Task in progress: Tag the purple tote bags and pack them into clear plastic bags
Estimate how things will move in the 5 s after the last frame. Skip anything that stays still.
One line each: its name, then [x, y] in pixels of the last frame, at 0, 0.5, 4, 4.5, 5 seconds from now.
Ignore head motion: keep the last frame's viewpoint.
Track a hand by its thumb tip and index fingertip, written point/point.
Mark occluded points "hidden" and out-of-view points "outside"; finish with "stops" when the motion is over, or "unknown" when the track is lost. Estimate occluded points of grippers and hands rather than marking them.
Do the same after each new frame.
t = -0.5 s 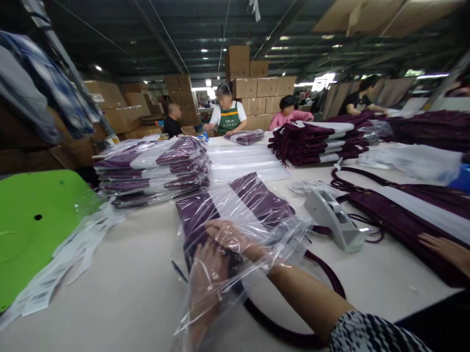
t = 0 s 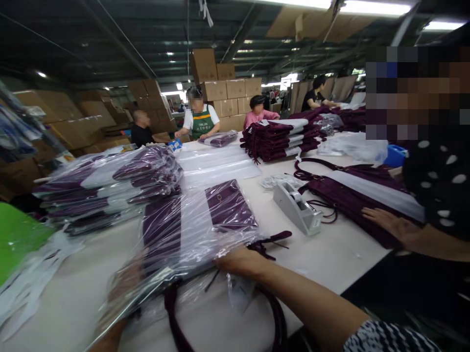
purple tote bag with white band: [197, 227] [198, 234] [198, 232] [202, 236] [196, 228]
clear plastic bag: [189, 252] [189, 254] [202, 240] [205, 244] [212, 283]
right hand: [214, 253]/[210, 256] [265, 239]/[265, 227] [209, 194]/[212, 185] unknown

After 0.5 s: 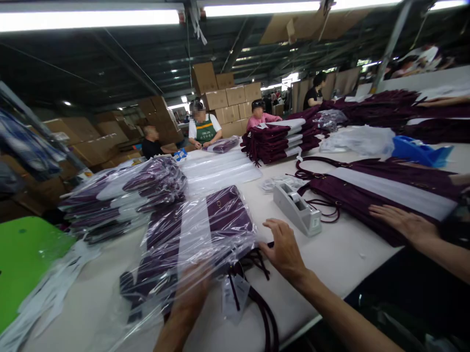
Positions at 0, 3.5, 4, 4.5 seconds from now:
purple tote bag with white band: [195, 240] [200, 238] [204, 242] [196, 235]
clear plastic bag: [187, 259] [204, 246] [208, 250] [213, 287]
left hand: [218, 269]/[225, 259] [167, 219]/[164, 213] [170, 218]/[165, 216] [181, 244]/[178, 233]
right hand: [260, 241]/[260, 230] [209, 201]/[212, 192] unknown

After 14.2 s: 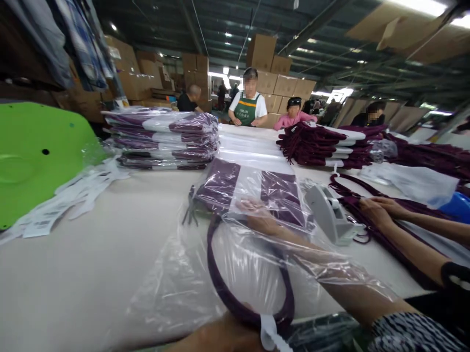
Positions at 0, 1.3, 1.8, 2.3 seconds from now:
clear plastic bag: [239, 244] [252, 245] stops
left hand: [273, 339]/[274, 343] [203, 323]/[197, 289] [254, 297]/[253, 298] [256, 306]/[260, 286]
right hand: [241, 216]/[234, 205] [262, 222]/[255, 207] [287, 325]/[273, 320] [260, 270]/[266, 275]

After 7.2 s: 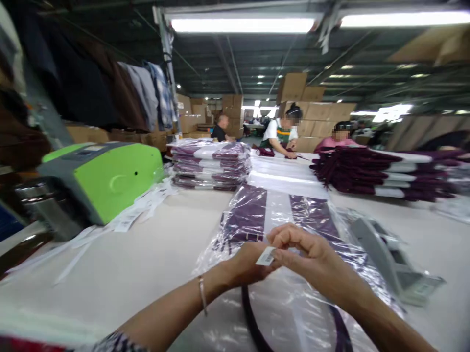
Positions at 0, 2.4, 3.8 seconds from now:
small white barcode sticker: [266, 256] [259, 190] [266, 195]
right hand: [273, 250]/[275, 257] [258, 197]/[260, 198] [324, 253]/[325, 239]

